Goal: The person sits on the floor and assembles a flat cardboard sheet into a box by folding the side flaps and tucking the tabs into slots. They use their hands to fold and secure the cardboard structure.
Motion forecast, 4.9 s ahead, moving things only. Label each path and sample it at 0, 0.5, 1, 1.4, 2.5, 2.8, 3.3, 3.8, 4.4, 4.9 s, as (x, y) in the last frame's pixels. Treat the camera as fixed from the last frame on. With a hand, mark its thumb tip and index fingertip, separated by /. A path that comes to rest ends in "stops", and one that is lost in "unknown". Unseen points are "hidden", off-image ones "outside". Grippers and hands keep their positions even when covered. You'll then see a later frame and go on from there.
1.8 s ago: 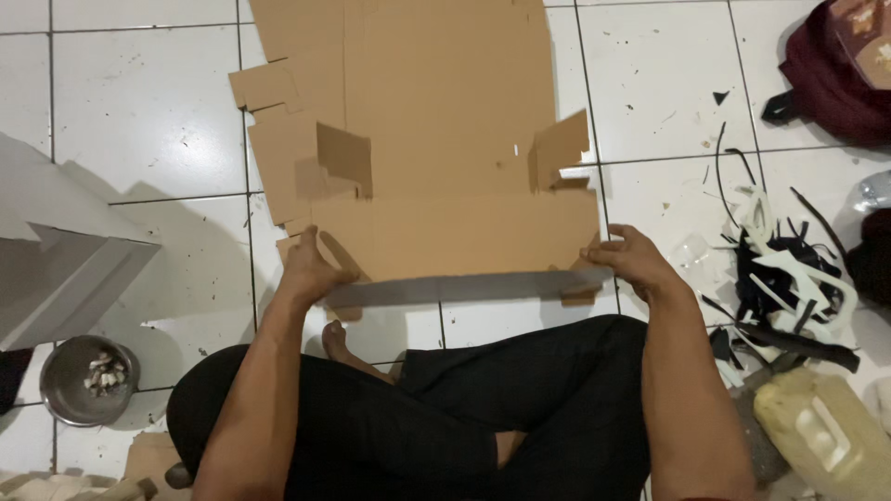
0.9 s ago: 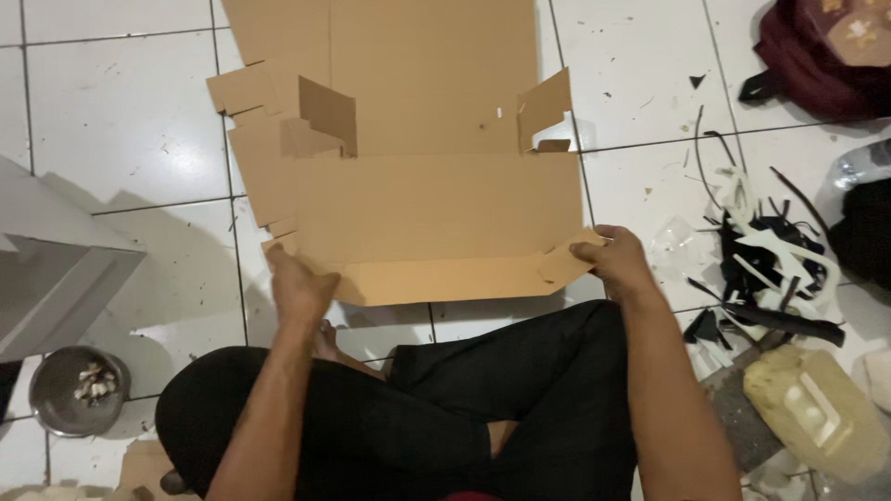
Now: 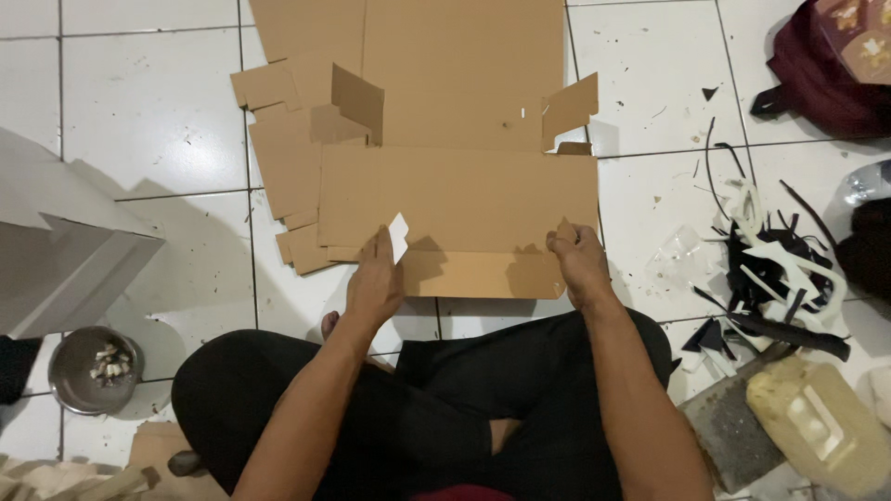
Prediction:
brown cardboard box blank: (459, 146) (418, 160) (396, 132) (394, 120) (404, 123) (401, 126) (384, 178) (400, 203) (390, 194) (396, 194)
left hand: (393, 267)/(383, 228) (400, 297)/(379, 256) (386, 219)/(363, 227) (317, 173)/(293, 178) (294, 128)/(287, 114) (289, 169)/(289, 148) (239, 212)/(252, 205) (252, 221)/(269, 215) (457, 241)/(434, 232) (510, 210)/(495, 207)
right hand: (546, 243)/(560, 231) (556, 237)/(555, 223) (556, 193)/(543, 194) (537, 213)/(540, 208) (528, 204)/(538, 199) (528, 208)/(530, 200) (511, 231)/(523, 199) (526, 211)/(536, 202) (504, 227)/(505, 221) (488, 273)/(491, 261)

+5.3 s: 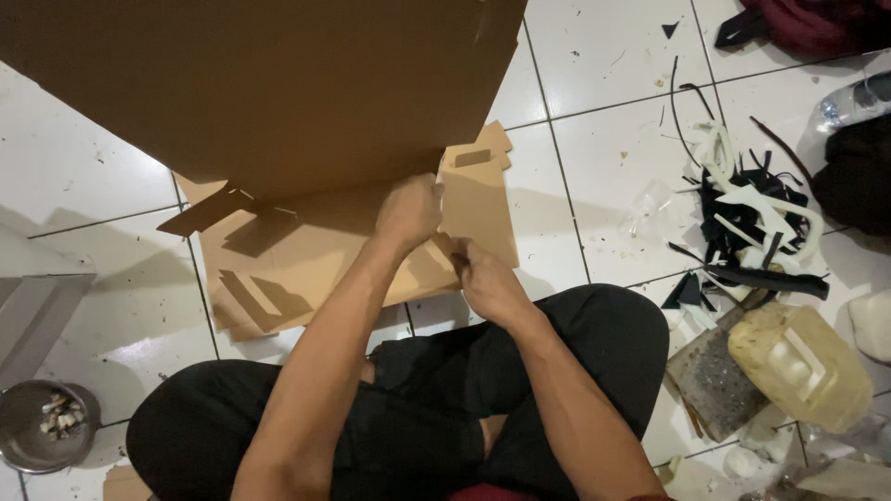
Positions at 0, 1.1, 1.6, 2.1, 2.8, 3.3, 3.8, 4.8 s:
brown cardboard box blank: (334, 192) (343, 189) (339, 187) (342, 193) (349, 193) (351, 192) (351, 192) (360, 190)
left hand: (441, 190)/(436, 199) (470, 192)/(473, 190) (474, 233)/(449, 185) (482, 239)/(460, 240) (488, 234)/(473, 244) stops
right hand: (465, 265)/(452, 246) (473, 234)/(477, 222) (472, 202)/(472, 203) (477, 204)/(489, 217) (476, 195)/(496, 211) (473, 204)/(495, 211) (476, 190)/(499, 201) (485, 207)/(499, 216)

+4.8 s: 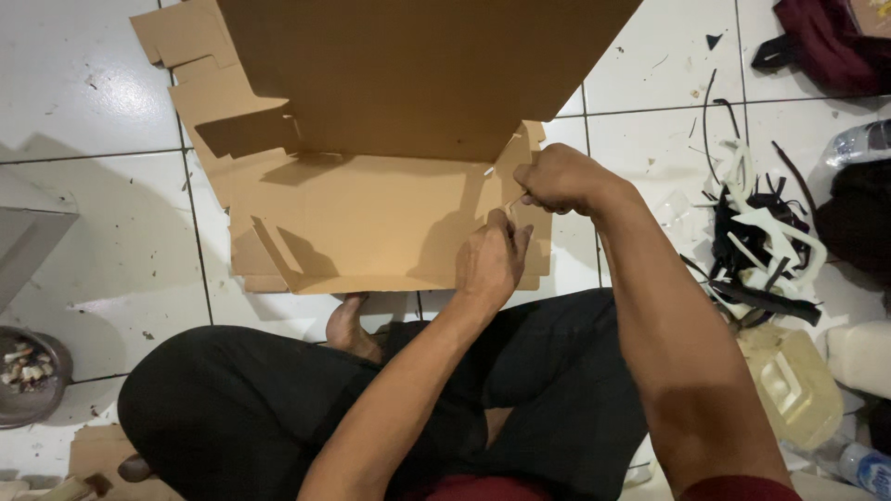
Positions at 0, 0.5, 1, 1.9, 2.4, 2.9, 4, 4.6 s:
brown cardboard box blank: (394, 159) (400, 158) (401, 158) (410, 160) (407, 164) (411, 167) (454, 149) (454, 147)
left hand: (527, 229)/(509, 237) (529, 229)/(511, 236) (529, 230)/(510, 237) (534, 241)/(509, 242) (522, 281)/(508, 270) (523, 258)/(513, 250) (322, 160)/(303, 137) (333, 170)/(333, 176)
right hand: (524, 194)/(537, 205) (532, 183)/(541, 193) (523, 190)/(535, 205) (513, 213)/(533, 228) (524, 210)/(528, 222) (528, 221)/(538, 245) (559, 195)/(563, 196) (504, 193)/(487, 181)

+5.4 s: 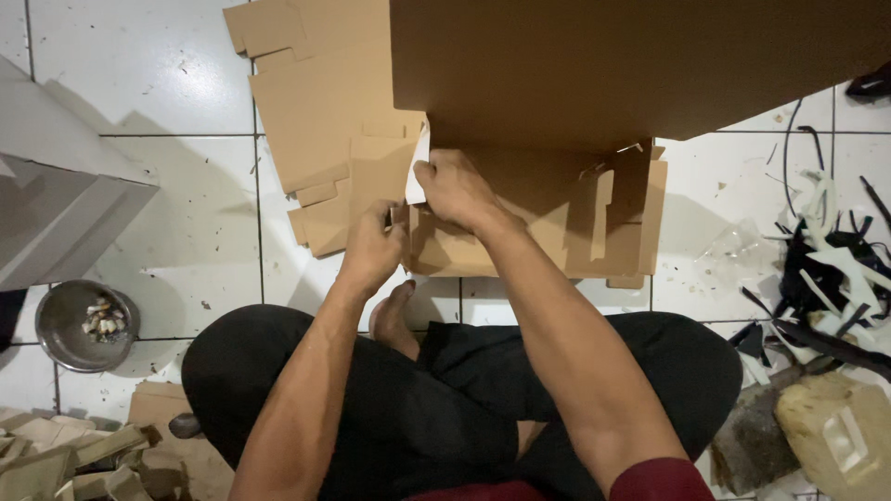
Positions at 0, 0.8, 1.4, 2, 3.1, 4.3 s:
brown cardboard box blank: (522, 156) (525, 156) (519, 158) (501, 157) (498, 140) (461, 147)
left hand: (402, 220)/(405, 202) (416, 220)/(421, 213) (415, 219)/(407, 227) (420, 242)/(417, 241) (429, 195)/(407, 179) (486, 256)/(501, 233)
right hand: (417, 164)/(426, 185) (421, 152)/(427, 179) (417, 188)/(424, 202) (414, 199)/(422, 204) (436, 229)/(434, 233) (594, 236)/(614, 210)

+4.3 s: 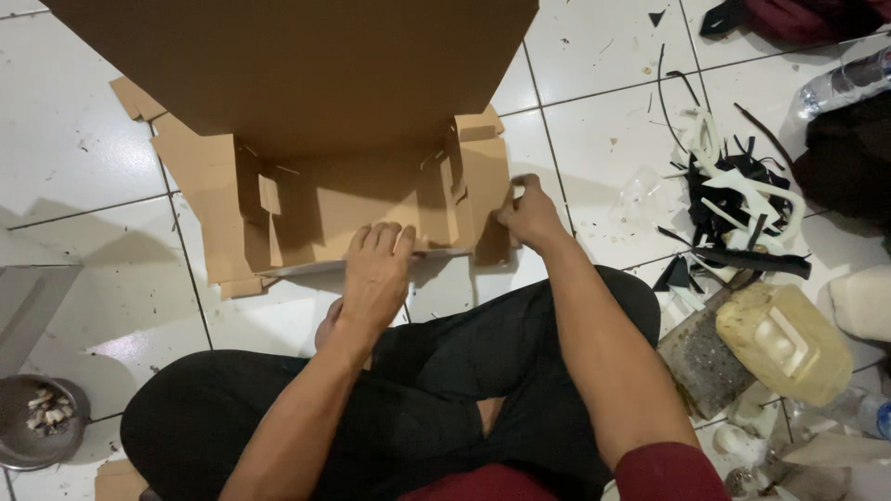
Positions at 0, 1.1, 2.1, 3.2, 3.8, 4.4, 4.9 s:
brown cardboard box blank: (355, 160) (345, 146) (334, 147) (344, 137) (339, 153) (339, 159) (325, 170)
left hand: (405, 255)/(412, 230) (225, 239)/(217, 228) (215, 271)/(220, 261) (223, 168)/(221, 135) (223, 177)/(209, 157) (224, 220)/(220, 191) (189, 206)/(186, 190)
right hand: (501, 213)/(516, 186) (491, 230)/(484, 209) (479, 230)/(480, 211) (492, 221)/(493, 206) (490, 223)/(490, 206) (494, 222)/(492, 207) (470, 250)/(501, 226)

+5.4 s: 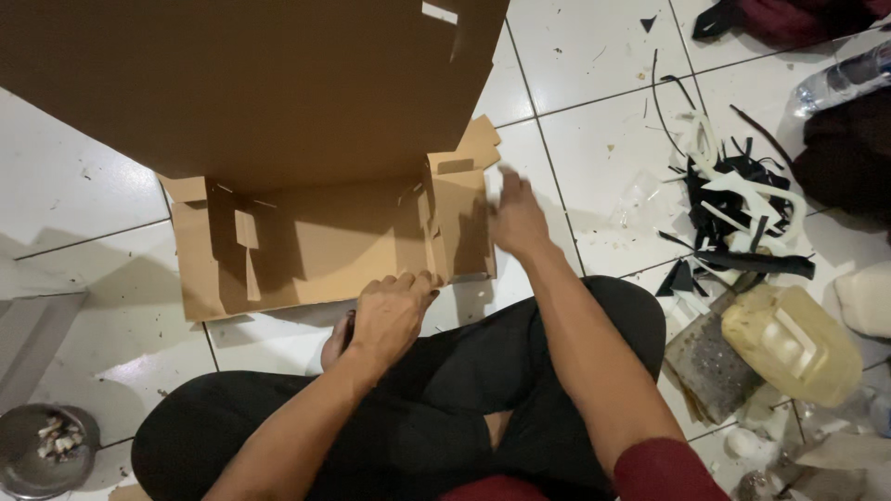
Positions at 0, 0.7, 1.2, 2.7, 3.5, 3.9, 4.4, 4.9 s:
left hand: (432, 297)/(426, 274) (444, 279)/(425, 253) (454, 236)/(421, 195) (455, 220)/(438, 205) (460, 220)/(431, 200) (461, 212)/(423, 189) (441, 219)/(413, 191) (434, 234)/(423, 235)
right hand: (488, 209)/(503, 170) (463, 185)/(466, 180) (453, 184)/(460, 183) (445, 178)/(437, 179) (448, 184)/(438, 177) (439, 194)/(430, 179) (433, 231)/(435, 188) (445, 300)/(447, 233)

